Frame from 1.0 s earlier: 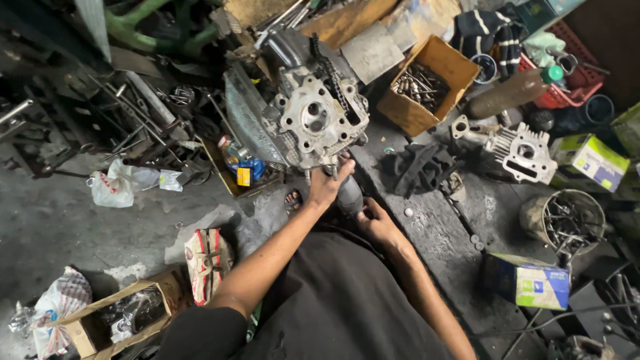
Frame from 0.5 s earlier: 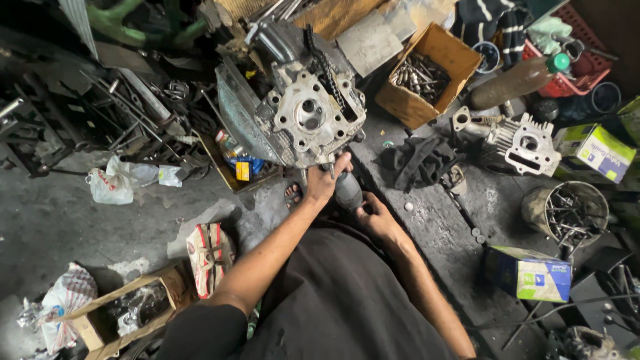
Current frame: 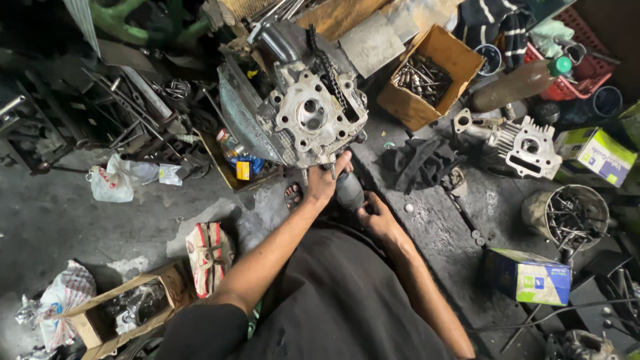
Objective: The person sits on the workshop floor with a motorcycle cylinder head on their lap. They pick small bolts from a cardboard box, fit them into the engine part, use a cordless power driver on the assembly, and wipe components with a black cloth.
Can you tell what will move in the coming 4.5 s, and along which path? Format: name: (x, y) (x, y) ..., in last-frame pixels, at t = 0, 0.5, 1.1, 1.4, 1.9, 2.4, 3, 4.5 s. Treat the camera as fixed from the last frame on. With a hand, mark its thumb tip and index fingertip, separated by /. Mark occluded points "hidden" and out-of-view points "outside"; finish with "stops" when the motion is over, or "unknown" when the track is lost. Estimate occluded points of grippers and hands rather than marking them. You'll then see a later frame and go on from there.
dark gray power driver: (349, 193) (349, 194) (348, 192) (347, 192) (348, 192) (348, 192) (349, 193) (416, 218)
left hand: (348, 155)/(347, 159) (347, 154)/(346, 160) (347, 154)/(345, 157) (347, 154)/(344, 156) (347, 155)/(344, 156) (348, 155)/(344, 156) (349, 157)/(346, 160) (466, 195)/(453, 193)
right hand: (358, 210)/(358, 197) (357, 210)/(358, 197) (356, 210)/(357, 195) (356, 209)/(356, 197) (355, 207)/(355, 194) (356, 209)/(356, 195) (358, 213)/(356, 199) (395, 246)/(402, 218)

